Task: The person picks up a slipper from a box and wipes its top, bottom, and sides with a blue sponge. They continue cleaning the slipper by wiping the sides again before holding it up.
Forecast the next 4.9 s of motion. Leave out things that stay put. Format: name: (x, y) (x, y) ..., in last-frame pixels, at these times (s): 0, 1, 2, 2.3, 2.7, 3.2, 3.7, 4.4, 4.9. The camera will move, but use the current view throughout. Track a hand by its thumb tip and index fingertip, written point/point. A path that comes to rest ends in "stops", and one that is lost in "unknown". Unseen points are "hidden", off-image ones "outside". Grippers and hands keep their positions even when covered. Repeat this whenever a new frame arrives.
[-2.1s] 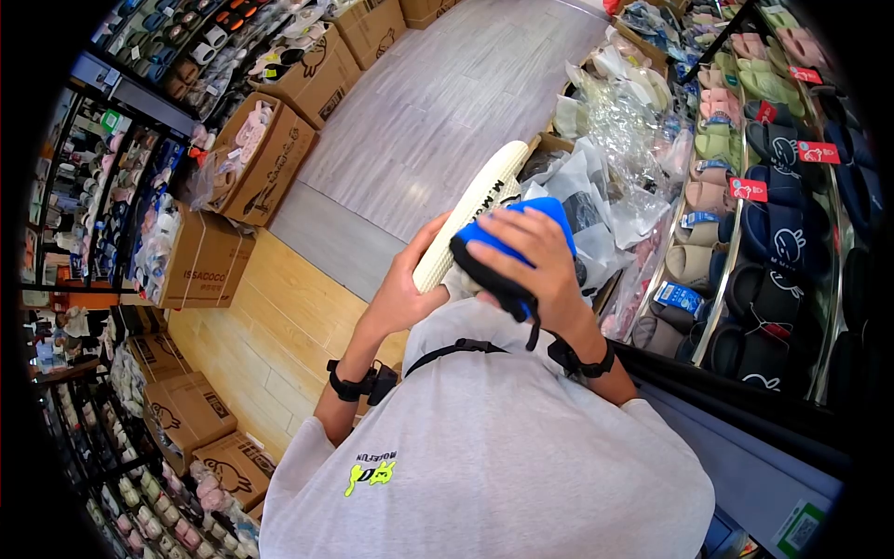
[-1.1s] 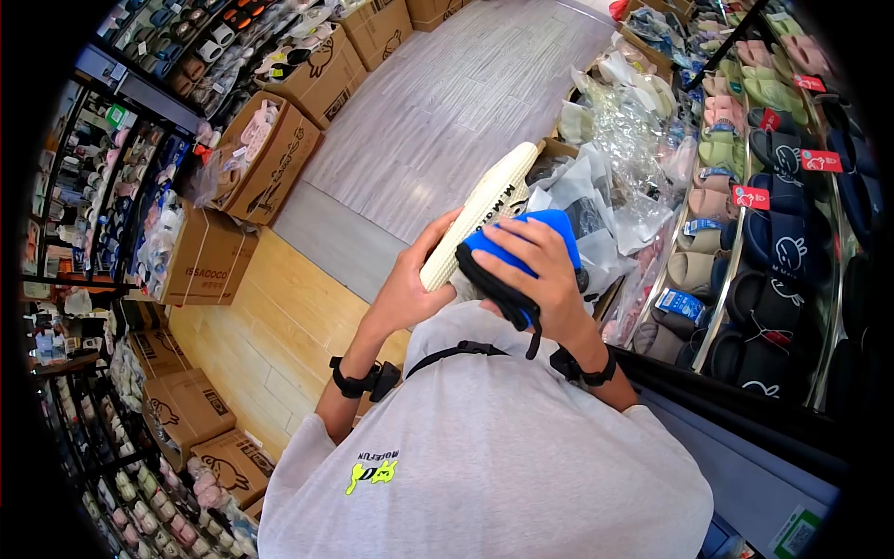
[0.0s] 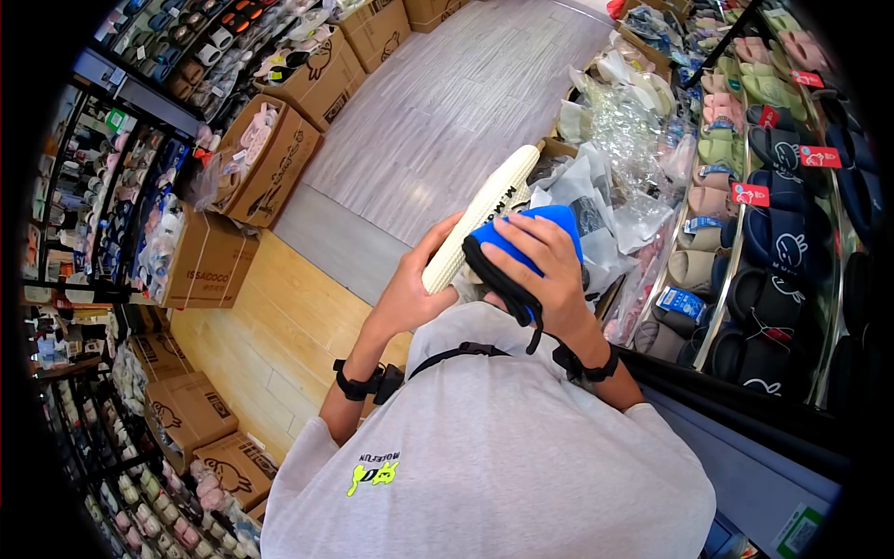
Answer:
cream slipper: (481, 215) (476, 218) (471, 217) (471, 213) (472, 207) (475, 206) (477, 204) (476, 207) (489, 172)
blue sponge with black trim: (522, 256) (520, 254) (517, 253) (518, 249) (519, 252) (515, 251) (526, 240) (505, 248) (486, 220)
left hand: (447, 284)/(465, 211) (443, 285)/(460, 214) (438, 284)/(455, 213) (439, 284)/(454, 210) (439, 281)/(453, 206) (441, 280)/(456, 203) (444, 282)/(459, 206) (442, 281)/(454, 207) (454, 258)/(464, 180)
right hand: (485, 291)/(485, 244) (485, 287)/(485, 240) (485, 282)/(488, 235) (488, 273)/(494, 225) (484, 279)/(491, 233) (476, 287)/(474, 243) (487, 266)/(494, 217) (463, 282)/(453, 241) (445, 247)/(426, 216)

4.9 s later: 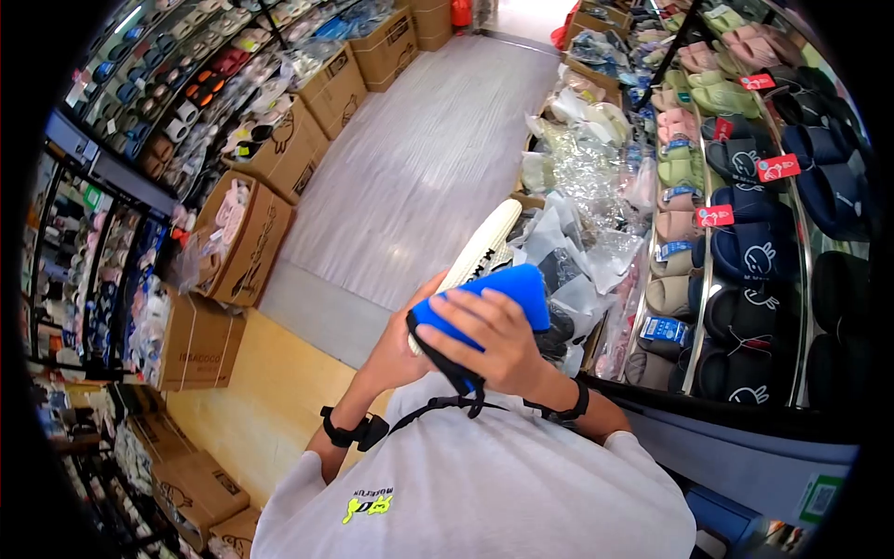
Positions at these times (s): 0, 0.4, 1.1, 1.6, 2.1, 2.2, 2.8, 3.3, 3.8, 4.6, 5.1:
cream slipper: (471, 266) (429, 268) (388, 278) (384, 318) (386, 343) (389, 341) (418, 338) (424, 335) (428, 324) (403, 311) (386, 309)
blue sponge with black trim: (478, 320) (436, 316) (395, 320) (403, 371) (397, 391) (401, 391) (432, 389) (436, 383) (451, 359) (402, 351) (375, 358)
left hand: (451, 350)/(449, 276) (415, 347)/(404, 267) (359, 365)/(368, 295) (356, 394)/(362, 325) (367, 406)/(366, 343) (373, 406)/(369, 343) (390, 407)/(397, 341) (395, 402)/(404, 335) (399, 395)/(411, 328) (379, 388)/(378, 323) (359, 392)/(360, 330)
right hand: (445, 348)/(425, 326) (410, 343)/(381, 321) (368, 349)/(348, 311) (382, 386)/(359, 361) (382, 407)/(353, 388) (387, 404)/(357, 386) (418, 401)/(389, 379) (412, 405)/(387, 384) (423, 380)/(409, 348) (381, 373)/(362, 344) (356, 375)/(331, 350)

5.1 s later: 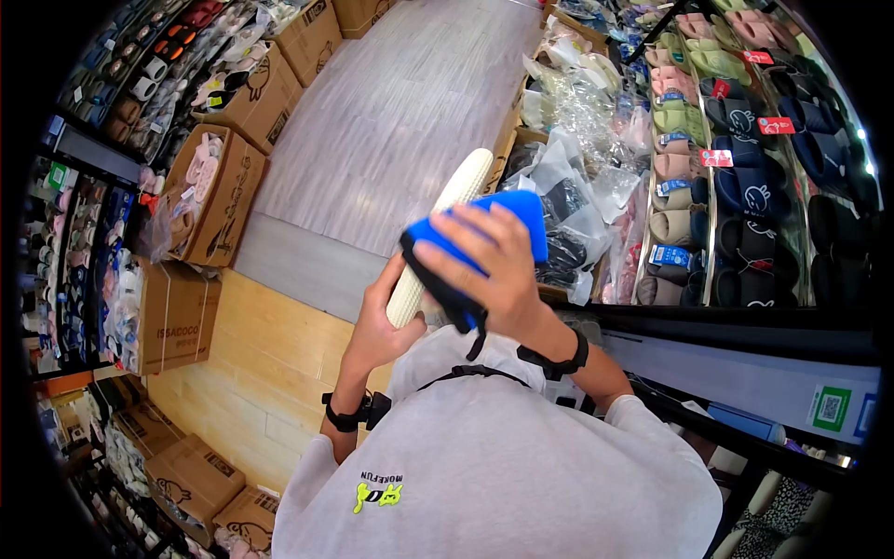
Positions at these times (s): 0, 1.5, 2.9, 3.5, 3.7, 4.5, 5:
cream slipper: (447, 214) (430, 246) (421, 239) (415, 249) stops
blue sponge with black trim: (474, 252) (446, 287) (439, 270) (441, 276) (448, 252) (440, 274) (455, 258)
left hand: (415, 314)/(415, 240) (408, 324)/(409, 257) (404, 322)/(407, 257) (397, 319)/(397, 249) (393, 323)/(392, 253) (392, 330)/(389, 264) (392, 329)/(401, 269)
right hand: (442, 279)/(419, 247) (425, 314)/(396, 300) (420, 300)/(388, 282) (424, 313)/(394, 298) (425, 274)/(428, 220) (425, 302)/(395, 290) (426, 277)/(430, 230)

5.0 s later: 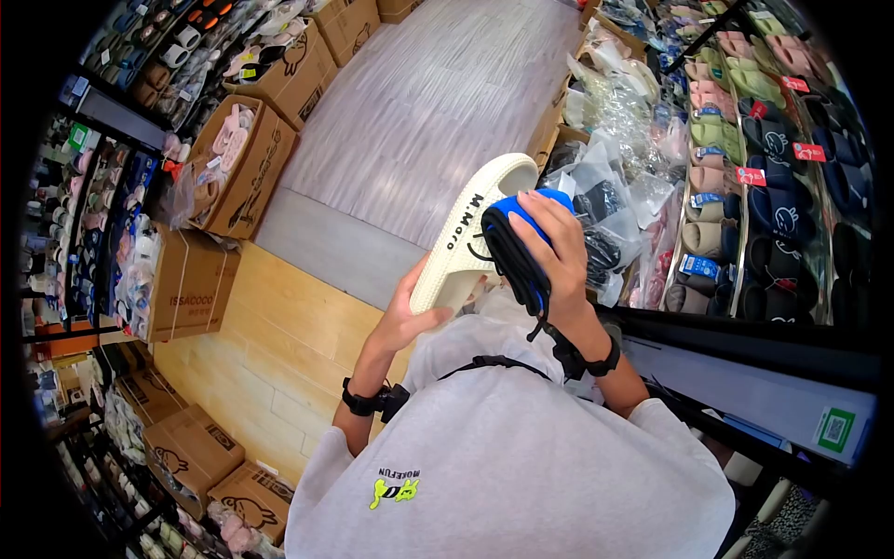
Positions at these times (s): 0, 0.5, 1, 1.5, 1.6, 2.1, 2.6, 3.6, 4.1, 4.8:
cream slipper: (469, 231) (465, 235) (468, 237) (473, 237) (469, 235) (467, 251) (476, 257) (449, 254) (458, 247) (456, 237)
blue sponge with black trim: (528, 242) (515, 244) (516, 258) (497, 282) (502, 271) (524, 254) (532, 239) (506, 250) (487, 276) (501, 264)
left hand: (444, 310)/(457, 250) (456, 279)/(461, 255) (461, 270)/(461, 250) (455, 271)/(453, 240) (453, 274)/(450, 240) (452, 284)/(455, 239) (449, 284)/(456, 244) (425, 284)/(433, 247) (435, 282)/(436, 244) (438, 275)/(434, 238)
right hand: (494, 258)/(509, 211) (494, 258)/(476, 230) (492, 277)/(474, 250) (474, 309)/(444, 296) (481, 294)/(454, 277) (496, 272)/(484, 243) (502, 253)/(504, 210) (476, 271)/(458, 246) (466, 305)/(435, 294) (479, 286)/(460, 268)

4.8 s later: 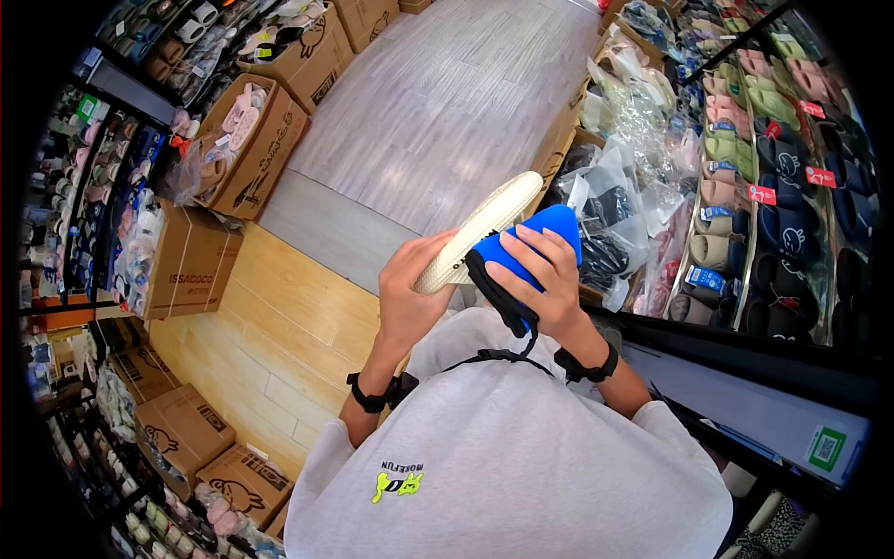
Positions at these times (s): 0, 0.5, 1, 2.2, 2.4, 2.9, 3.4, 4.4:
cream slipper: (478, 231) (482, 230) (480, 231) (466, 219) (469, 218) (456, 223) stops
blue sponge with black trim: (524, 261) (528, 264) (527, 259) (519, 242) (508, 251) (504, 249) (509, 250) (508, 264)
left hand: (456, 268)/(456, 230) (456, 267)/(456, 229) (454, 268)/(456, 231) (446, 258)/(447, 219) (448, 258)/(449, 219) (439, 261)/(437, 223) (436, 264)/(434, 227) (439, 267)/(432, 229)
right hand: (499, 282)/(483, 263) (496, 282)/(491, 264) (501, 282)/(482, 262) (497, 261)/(476, 238) (489, 276)/(460, 259) (486, 271)/(459, 251) (490, 269)/(465, 245) (482, 285)/(458, 265)

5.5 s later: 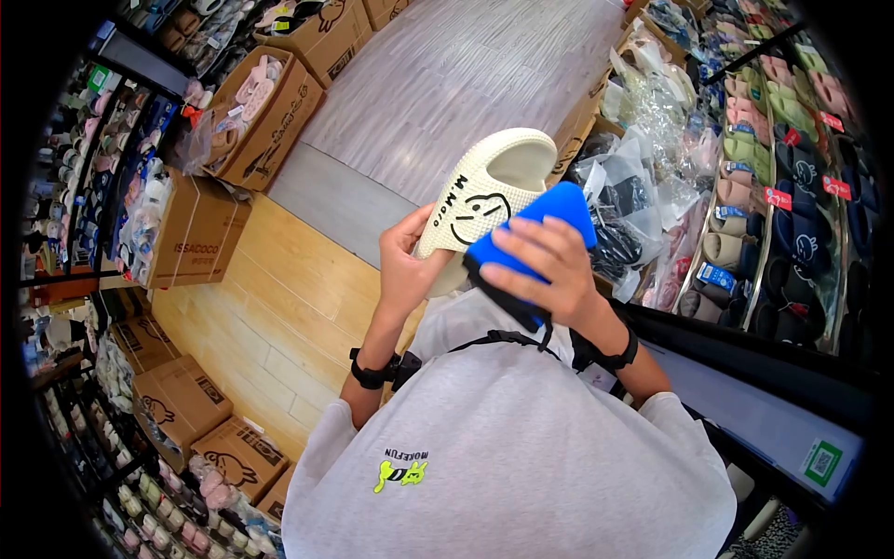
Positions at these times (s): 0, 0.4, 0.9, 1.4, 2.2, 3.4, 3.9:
blue sponge with black trim: (529, 249) (526, 247) (537, 237) (543, 235) (533, 231) (545, 227) (548, 229)
left hand: (456, 235)/(452, 198) (453, 235)/(450, 199) (457, 236)/(452, 204) (460, 240)/(454, 201) (456, 237)/(452, 197) (467, 241)/(473, 201) (470, 236)/(475, 198)
right hand: (512, 276)/(483, 264) (501, 276)/(478, 258) (516, 255)/(502, 221) (520, 252)/(506, 223) (514, 243)/(502, 208) (522, 243)/(505, 212) (526, 244)/(509, 213)

